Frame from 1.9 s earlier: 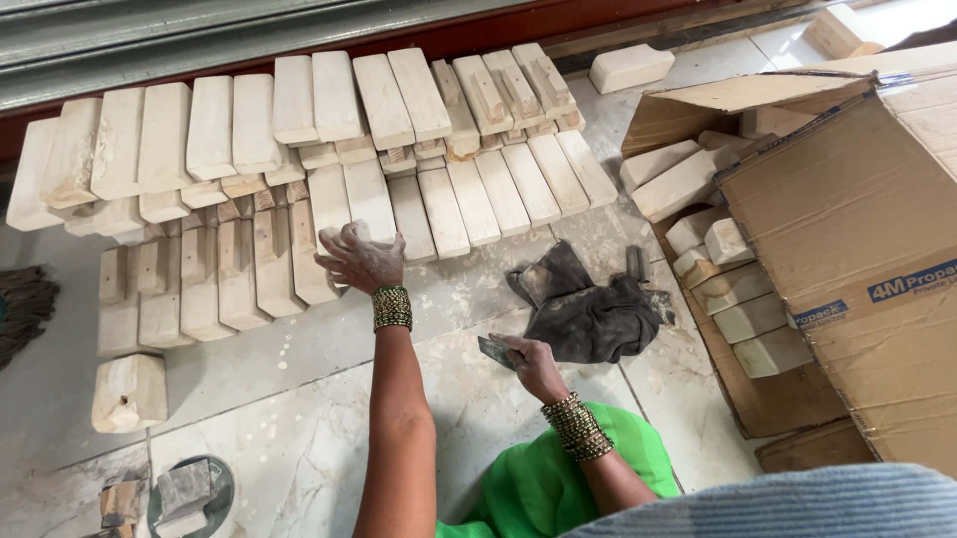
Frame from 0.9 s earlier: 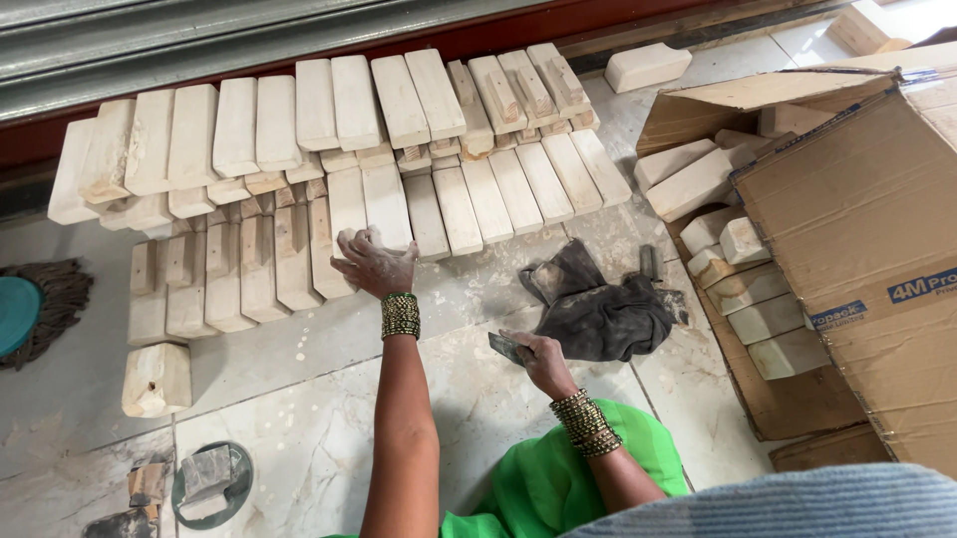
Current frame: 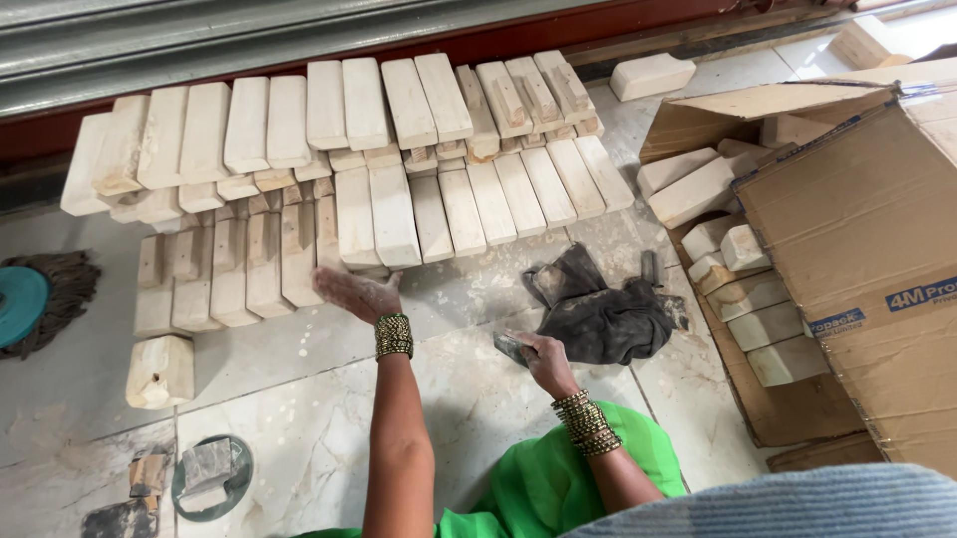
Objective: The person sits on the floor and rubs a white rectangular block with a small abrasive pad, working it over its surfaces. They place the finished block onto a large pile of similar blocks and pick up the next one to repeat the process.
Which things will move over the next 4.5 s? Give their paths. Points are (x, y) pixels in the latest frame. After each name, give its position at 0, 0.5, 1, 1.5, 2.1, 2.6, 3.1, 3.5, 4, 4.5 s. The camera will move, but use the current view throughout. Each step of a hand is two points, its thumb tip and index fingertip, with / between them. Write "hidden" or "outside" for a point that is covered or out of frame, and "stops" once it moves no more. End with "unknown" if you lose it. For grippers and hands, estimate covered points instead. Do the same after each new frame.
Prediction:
left hand: (402, 265)/(314, 262) (377, 265)/(355, 275) (384, 264)/(358, 280) (397, 266)/(331, 242) (398, 268)/(362, 218) (372, 212)/(332, 192) (370, 223)/(348, 191) (367, 257)/(372, 215) (363, 263)/(372, 223) (360, 263)/(372, 223)

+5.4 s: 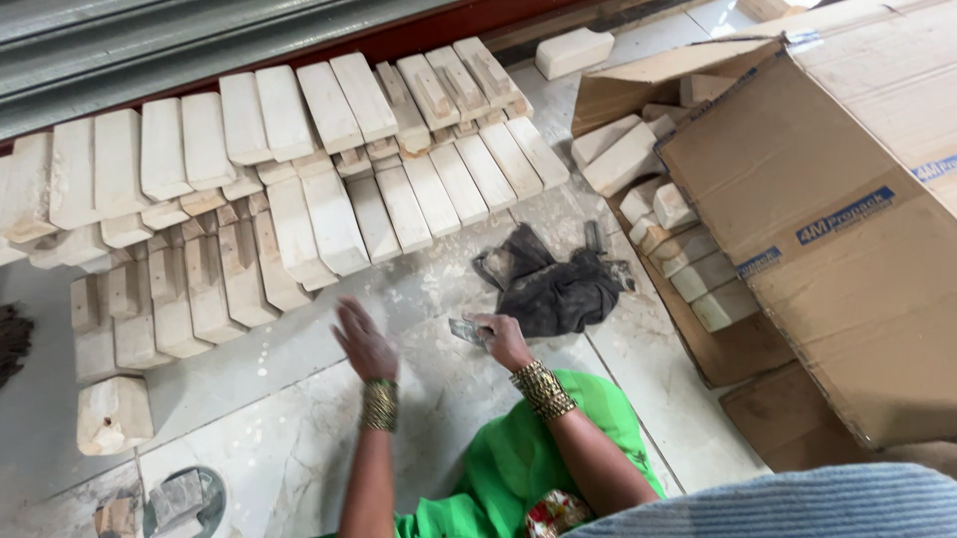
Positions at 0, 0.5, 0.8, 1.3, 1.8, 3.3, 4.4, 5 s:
small grey abrasive pad: (470, 330) (499, 301) (550, 288) (685, 305) hidden hidden (454, 372) (444, 342)
white wooden block: (725, 305) (725, 305) (725, 305) (725, 305) (698, 274) (648, 315) (383, 382) (385, 388)
left hand: (391, 325)/(348, 293) (428, 377)/(402, 337) (335, 416)/(298, 380) (328, 428)/(301, 395) (331, 429)/(316, 402) (367, 406)/(352, 376) (397, 393)/(345, 358) (403, 400)/(346, 362)
right hand: (481, 329)/(466, 311) (496, 296)/(494, 276) (557, 284)/(556, 267) (691, 293)/(703, 307) (668, 291)/(691, 254) (653, 290)/(653, 317) (441, 339)/(428, 365) (440, 349)/(431, 328)

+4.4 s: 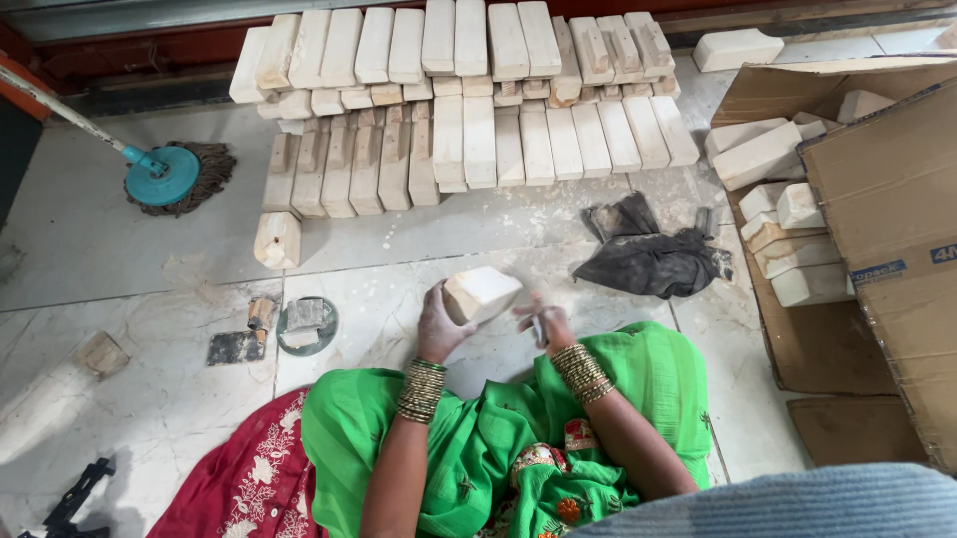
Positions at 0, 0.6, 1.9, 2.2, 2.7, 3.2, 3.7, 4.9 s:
small grey abrasive pad: (534, 318) (532, 291) (500, 305) (511, 292) (513, 292) (520, 294) (527, 294) (536, 298)
left hand: (476, 323)/(443, 278) (479, 331)/(444, 280) (480, 325)/(448, 286) (478, 330)/(447, 288) (477, 336)/(446, 290) (474, 337)/(445, 291) (476, 337)/(454, 287) (468, 331)/(462, 288)
right hand: (532, 284)/(511, 306) (526, 295)/(524, 274) (511, 315)/(491, 289) (523, 303)/(506, 275) (526, 305)/(506, 274) (528, 305)/(513, 277) (531, 303)/(519, 279) (526, 291)/(534, 282)

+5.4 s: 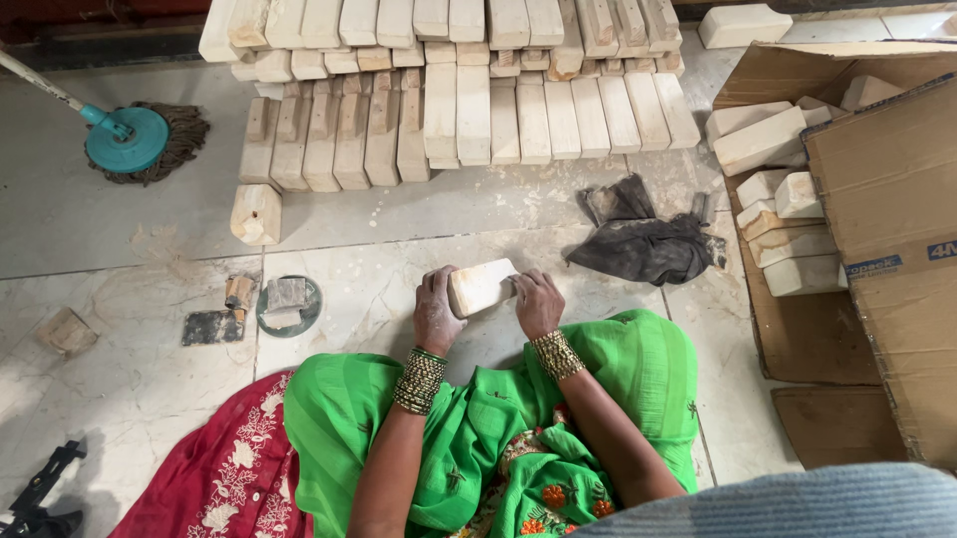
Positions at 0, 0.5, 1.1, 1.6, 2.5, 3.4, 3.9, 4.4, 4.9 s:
small grey abrasive pad: (514, 281) (522, 279) (518, 284) (530, 284) (471, 273) (468, 291) (483, 284) (481, 267) (518, 268)
white wooden block: (483, 287) (482, 283) (480, 285) (479, 284) (488, 278) (493, 279) (495, 279) (494, 278) (471, 272)
left hand: (466, 316)/(453, 268) (464, 316)/(448, 268) (461, 313)/(450, 268) (459, 317)/(441, 268) (466, 296)/(451, 262) (468, 285)/(457, 262) (468, 292)/(461, 262) (469, 294)/(460, 262) (456, 305)/(428, 256)
right hand: (516, 279)/(513, 274) (525, 283)/(517, 274) (521, 286)/(515, 271) (528, 294)/(522, 269) (487, 307)/(471, 276) (491, 309)/(468, 286) (496, 305)/(476, 276) (492, 294)/(477, 268) (526, 280)/(511, 251)

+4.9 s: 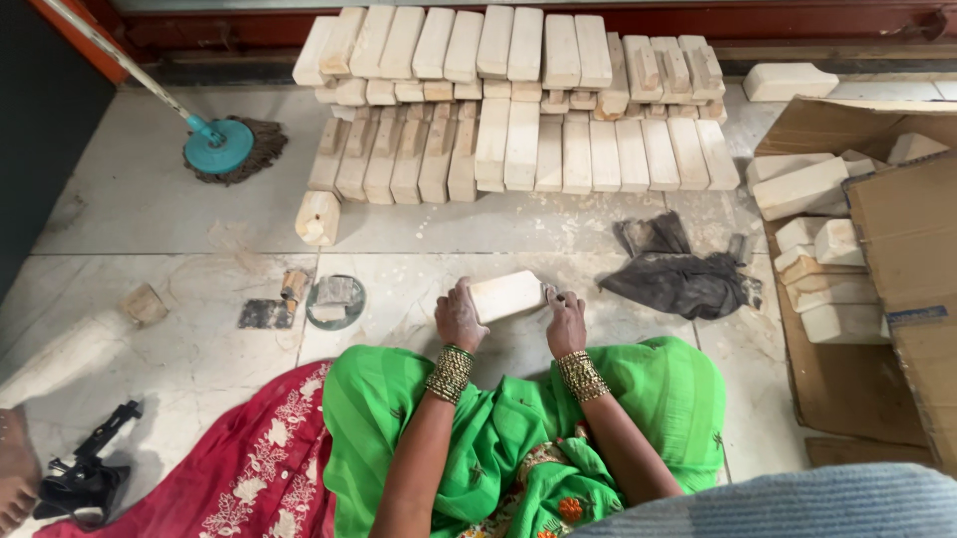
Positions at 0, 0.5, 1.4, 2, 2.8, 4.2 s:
small grey abrasive pad: (552, 296) (498, 311) (503, 308) (504, 308) (544, 270) (544, 285)
white wooden block: (505, 296) (516, 297) (525, 289) (525, 290) (518, 300) (530, 294)
left hand: (488, 327)/(466, 276) (509, 304)/(469, 288) (510, 337)/(479, 290) (500, 333)/(487, 301) (501, 331)/(489, 298) (507, 334)/(496, 299)
right hand: (559, 308)/(546, 278) (525, 332)/(500, 297) (524, 332)/(500, 289) (527, 332)/(494, 296) (551, 295)/(532, 250) (542, 314)/(539, 263)

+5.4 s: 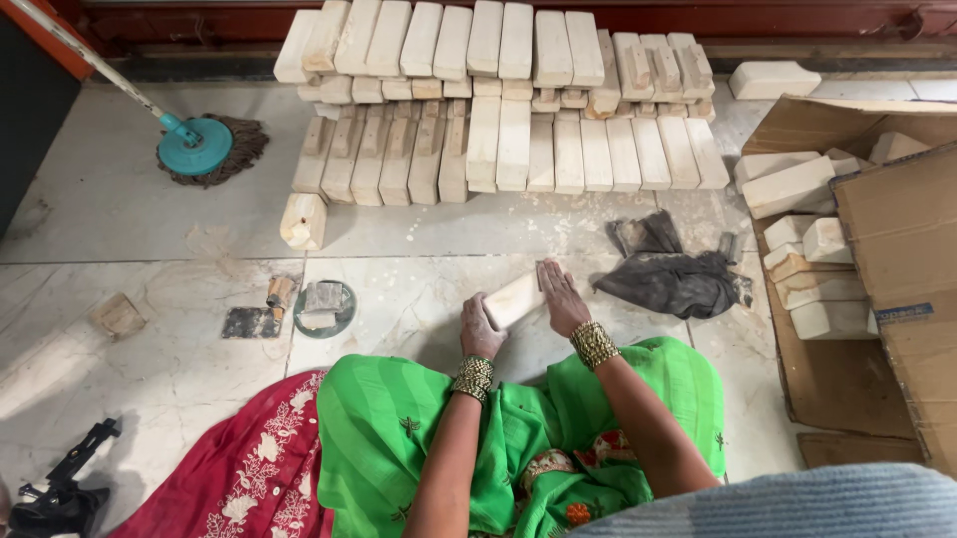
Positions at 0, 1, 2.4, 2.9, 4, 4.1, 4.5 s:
small grey abrasive pad: (544, 273) (508, 300) (542, 285) (522, 301) (565, 289) (570, 293) (561, 289)
left hand: (508, 325)/(487, 288) (500, 318)/(499, 293) (499, 330)/(499, 301) (500, 313)/(502, 301) (494, 308)/(495, 295) (486, 317)/(496, 291) (474, 313)/(478, 293)
right hand: (554, 299)/(534, 250) (529, 337)/(505, 284) (553, 313)/(530, 265) (551, 323)/(510, 280) (563, 290)/(561, 257) (564, 285)/(560, 262) (559, 286)/(549, 264)

